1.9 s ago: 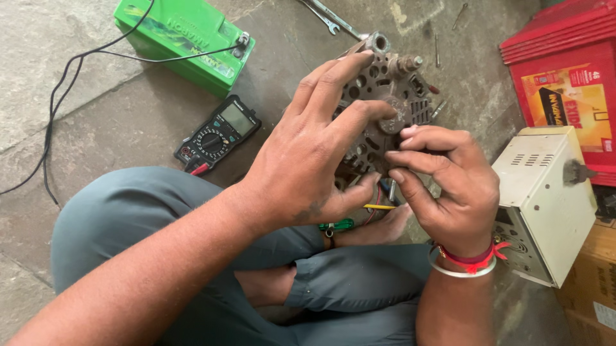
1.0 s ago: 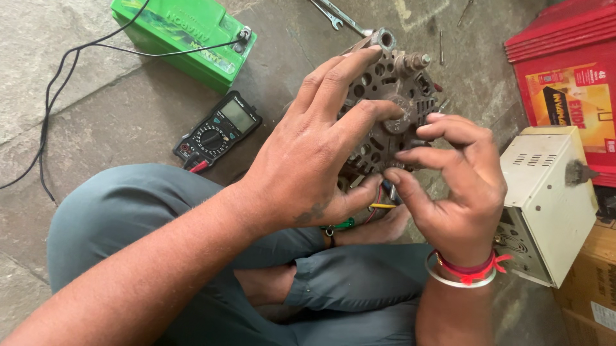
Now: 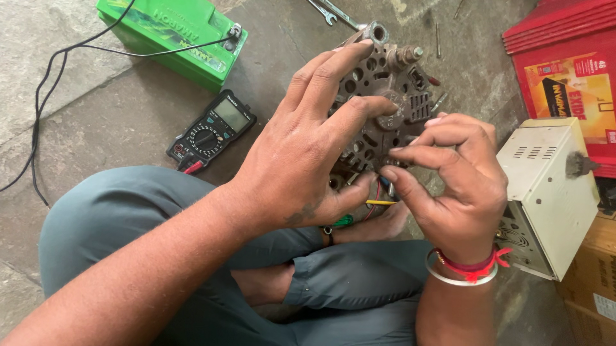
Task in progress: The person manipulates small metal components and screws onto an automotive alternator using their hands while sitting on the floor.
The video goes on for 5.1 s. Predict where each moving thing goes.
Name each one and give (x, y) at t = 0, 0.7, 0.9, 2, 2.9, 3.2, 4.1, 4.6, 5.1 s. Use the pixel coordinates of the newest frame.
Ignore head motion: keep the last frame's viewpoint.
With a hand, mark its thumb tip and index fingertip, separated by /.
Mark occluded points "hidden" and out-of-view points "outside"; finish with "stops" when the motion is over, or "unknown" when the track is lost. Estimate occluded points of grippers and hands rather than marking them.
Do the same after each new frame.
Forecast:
small metal link with two eyelets: (399, 162) (399, 162) (399, 162) (418, 162) (505, 115) (490, 117) (509, 128) (465, 148) (403, 171)
left hand: (366, 175)/(386, 103) (367, 178)/(385, 107) (365, 180)/(380, 110) (372, 171)/(376, 138) (378, 162)/(376, 147) (371, 162)/(375, 147) (371, 175)/(368, 137) (381, 166)/(390, 142) (353, 145)/(355, 123)
right hand: (380, 169)/(400, 149) (388, 167)/(403, 147) (386, 172)/(412, 136) (410, 166)/(423, 146) (508, 131)/(494, 118) (490, 137)/(480, 117) (509, 144)/(492, 125) (467, 162)/(461, 141) (406, 179)/(414, 158)

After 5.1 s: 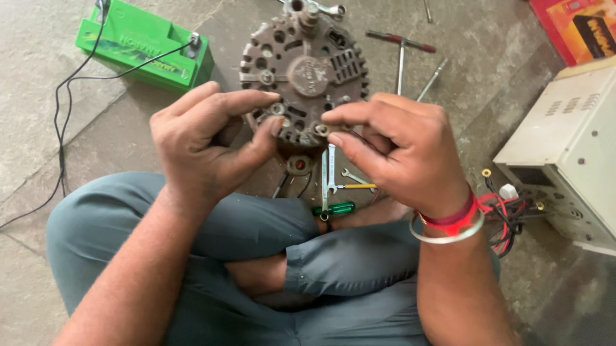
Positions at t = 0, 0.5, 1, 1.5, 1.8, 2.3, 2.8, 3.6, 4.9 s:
small metal link with two eyelets: (327, 130) (328, 131) (329, 130) (338, 129) (336, 128) (344, 126) (359, 110) (368, 103) (381, 90)
left hand: (275, 115)/(265, 94) (293, 136)/(285, 111) (297, 138)/(286, 114) (295, 140)/(287, 116) (298, 141)/(290, 115) (303, 144)/(296, 121) (305, 139)/(298, 113) (318, 142)/(308, 121) (320, 148)/(342, 106)
right hand: (336, 138)/(333, 115) (334, 140)/(329, 112) (338, 136)/(335, 114) (355, 137)/(357, 111) (346, 139)/(344, 110) (345, 134)/(347, 110) (357, 120)/(363, 107) (366, 113)/(369, 99) (384, 102)/(382, 96)

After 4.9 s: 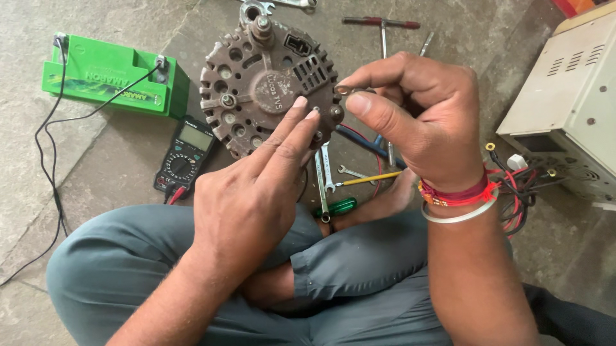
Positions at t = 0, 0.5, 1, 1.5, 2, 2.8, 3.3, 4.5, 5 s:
small metal link with two eyelets: (352, 90) (349, 92) (344, 94) (307, 138) (297, 139) (310, 136) (300, 139) (309, 141) (303, 181)
left hand: (295, 161)/(311, 114) (305, 148)/(304, 113) (305, 136)/(290, 105) (289, 165)/(273, 136) (282, 156)/(268, 134) (286, 159)/(272, 137) (281, 159)/(273, 138) (291, 161)/(278, 142) (296, 192)/(293, 174)
right hand: (356, 104)/(355, 96) (352, 104)/(351, 96) (345, 104)/(347, 95) (324, 134)/(315, 123) (315, 144)/(304, 124) (329, 141)/(324, 114) (326, 145)/(319, 116) (332, 145)/(336, 117) (315, 181)/(309, 152)

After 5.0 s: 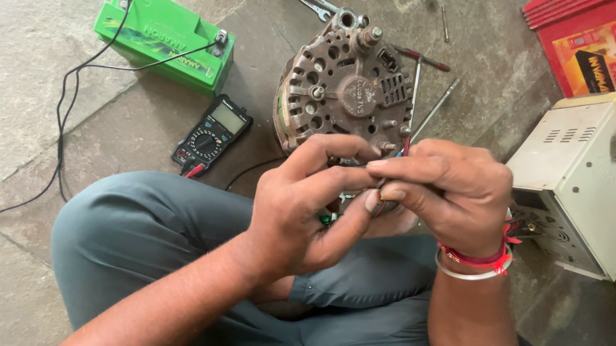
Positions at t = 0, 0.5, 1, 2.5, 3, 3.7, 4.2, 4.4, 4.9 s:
small metal link with two eyelets: (383, 185) (379, 175) (384, 149) (373, 148) (373, 148) (373, 148) hidden hidden hidden
left hand: (374, 193)/(376, 175) (355, 178)/(361, 167) (352, 165)/(354, 131) (356, 161)/(356, 133) (358, 169)/(354, 133) (357, 172)/(354, 124) (355, 175)/(347, 117) (354, 175)/(345, 132) (353, 177)/(348, 142)
right hand: (383, 187)/(386, 159) (382, 185)/(400, 152) (390, 157)/(404, 127) (432, 168)/(422, 147) (458, 140)/(452, 133) (374, 149)/(395, 138) (362, 160)/(374, 151) (365, 157)/(377, 147) (363, 160)/(370, 143)

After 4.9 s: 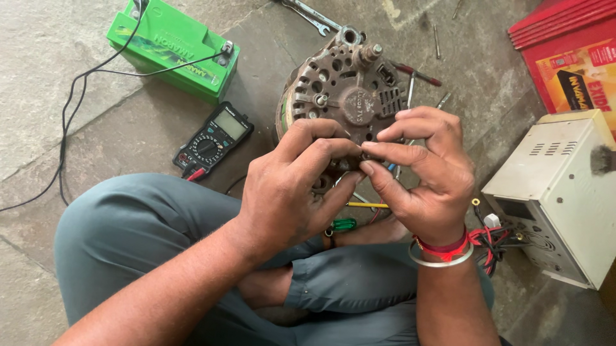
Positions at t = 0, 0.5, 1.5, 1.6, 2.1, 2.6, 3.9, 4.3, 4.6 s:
right hand: (363, 163)/(371, 147) (362, 164)/(374, 149) (365, 164)/(372, 146) (364, 162)/(374, 147) (366, 165)/(375, 148) (369, 163)/(368, 146) (356, 164)/(376, 144) (358, 169)/(370, 144) (350, 159)/(373, 133)

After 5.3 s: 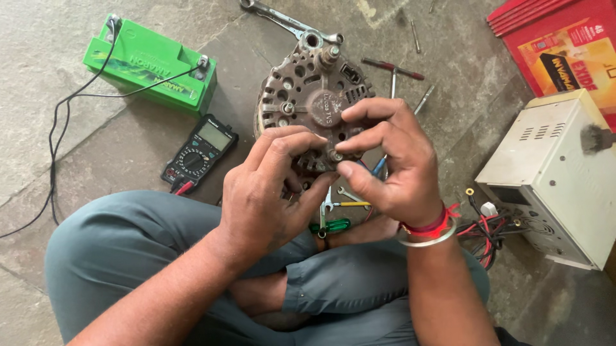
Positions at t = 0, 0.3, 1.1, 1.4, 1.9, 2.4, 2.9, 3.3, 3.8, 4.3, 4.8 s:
small metal nut: (336, 157) (335, 150) (338, 154) hidden hidden hidden (323, 176) (323, 176) (323, 176) hidden hidden
left hand: (330, 177)/(315, 140) (328, 177)/(316, 138) (326, 178)/(318, 140) (330, 177)/(317, 139) (348, 165)/(336, 147) (342, 177)/(333, 158) (332, 181)/(331, 161) (314, 156)/(308, 136) (151, 49)/(146, 52) (227, 79)/(218, 42) (246, 116)/(236, 88)
right hand: (337, 164)/(346, 148) (319, 159)/(341, 138) (321, 155)/(347, 141) (326, 161)/(344, 147) (361, 153)/(367, 150) (335, 181)/(341, 170) (328, 182)/(337, 163) (388, 158)/(393, 154) (375, 155)/(374, 145) (353, 168)/(356, 160) (344, 162)/(345, 149)

